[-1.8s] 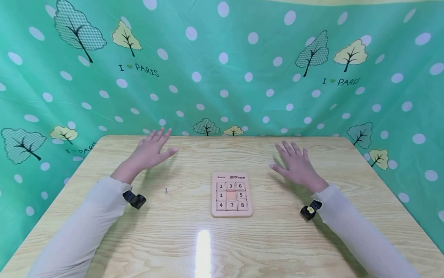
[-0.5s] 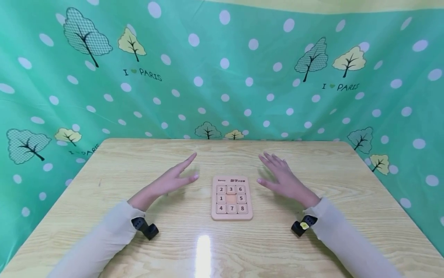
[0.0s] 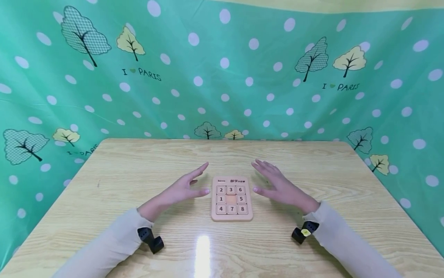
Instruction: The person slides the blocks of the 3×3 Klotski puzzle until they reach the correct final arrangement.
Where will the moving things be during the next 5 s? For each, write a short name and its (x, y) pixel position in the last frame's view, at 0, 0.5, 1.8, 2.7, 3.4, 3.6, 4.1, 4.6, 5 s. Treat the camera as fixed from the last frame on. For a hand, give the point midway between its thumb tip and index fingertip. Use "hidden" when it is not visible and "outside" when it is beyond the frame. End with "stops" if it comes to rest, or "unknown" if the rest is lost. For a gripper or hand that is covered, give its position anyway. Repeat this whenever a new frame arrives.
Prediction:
number 5 puzzle tile: (241, 198) (241, 198) (241, 198) (241, 199) (237, 199) (236, 199) (231, 198) stops
left hand: (205, 177) (211, 186) (213, 197) unknown
right hand: (251, 177) (247, 184) (244, 196) (243, 199) (240, 199) (239, 199) (235, 200) stops

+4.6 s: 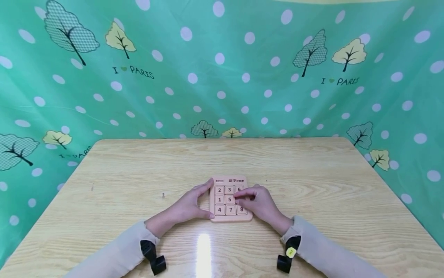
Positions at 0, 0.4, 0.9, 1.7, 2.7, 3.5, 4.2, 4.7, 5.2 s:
right hand: (233, 202) (233, 201) (234, 199) (239, 210) (238, 201) (232, 206) (223, 212) stops

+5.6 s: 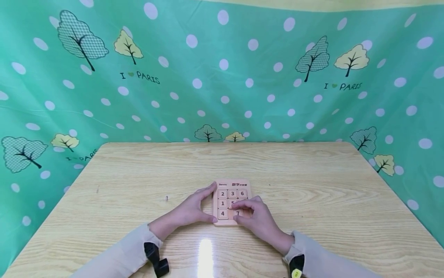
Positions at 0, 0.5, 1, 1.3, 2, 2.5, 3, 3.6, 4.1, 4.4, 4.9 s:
number 4 puzzle tile: (223, 214) (223, 214) (223, 214) (223, 214) (223, 214) (223, 214) (234, 214) stops
number 1 puzzle tile: (223, 203) (223, 203) (223, 203) (223, 203) (223, 203) (223, 203) (223, 203) (223, 203) (223, 204) (223, 206) (223, 213)
right hand: (231, 216) (236, 216) (238, 216) (233, 216) (216, 216) (216, 216) (227, 216) (226, 210) (224, 205) (224, 207) (225, 212)

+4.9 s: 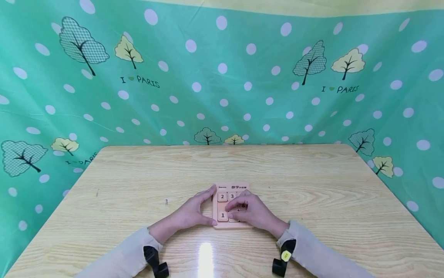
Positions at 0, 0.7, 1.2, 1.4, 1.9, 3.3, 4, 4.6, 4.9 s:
number 2 puzzle tile: (223, 196) (223, 196) (223, 196) (222, 197) (223, 203) (223, 207) stops
number 3 puzzle tile: (232, 196) (232, 196) (232, 196) (232, 196) hidden (232, 197) (223, 197) stops
right hand: (224, 214) (225, 211) (225, 197) (224, 197) (224, 202) (234, 197) (225, 198) (232, 197) (242, 195)

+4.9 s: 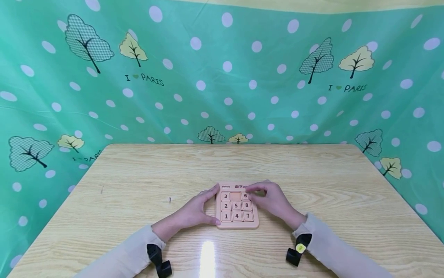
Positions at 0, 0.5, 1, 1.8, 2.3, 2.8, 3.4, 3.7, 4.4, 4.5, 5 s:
number 8 puzzle tile: (247, 205) (247, 205) (247, 205) (247, 205) (247, 205) (247, 206) (246, 204) (246, 201) (246, 197) stops
number 6 puzzle tile: (246, 196) (245, 196) (238, 197) stops
right hand: (245, 195) (247, 197) (241, 197) (239, 198) (245, 204) (247, 206) (246, 204) (246, 202) (245, 198) (245, 198) (244, 202)

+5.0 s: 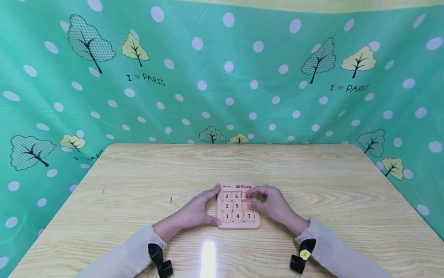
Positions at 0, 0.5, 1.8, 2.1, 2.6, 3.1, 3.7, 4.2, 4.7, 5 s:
number 7 puzzle tile: (249, 216) (249, 216) (249, 213) (248, 211) (247, 208) (247, 205) (247, 205) hidden hidden hidden
right hand: (245, 202) (245, 215) (246, 213) (246, 212) (245, 208) (245, 206) (243, 208) (233, 217) (230, 218) (230, 218)

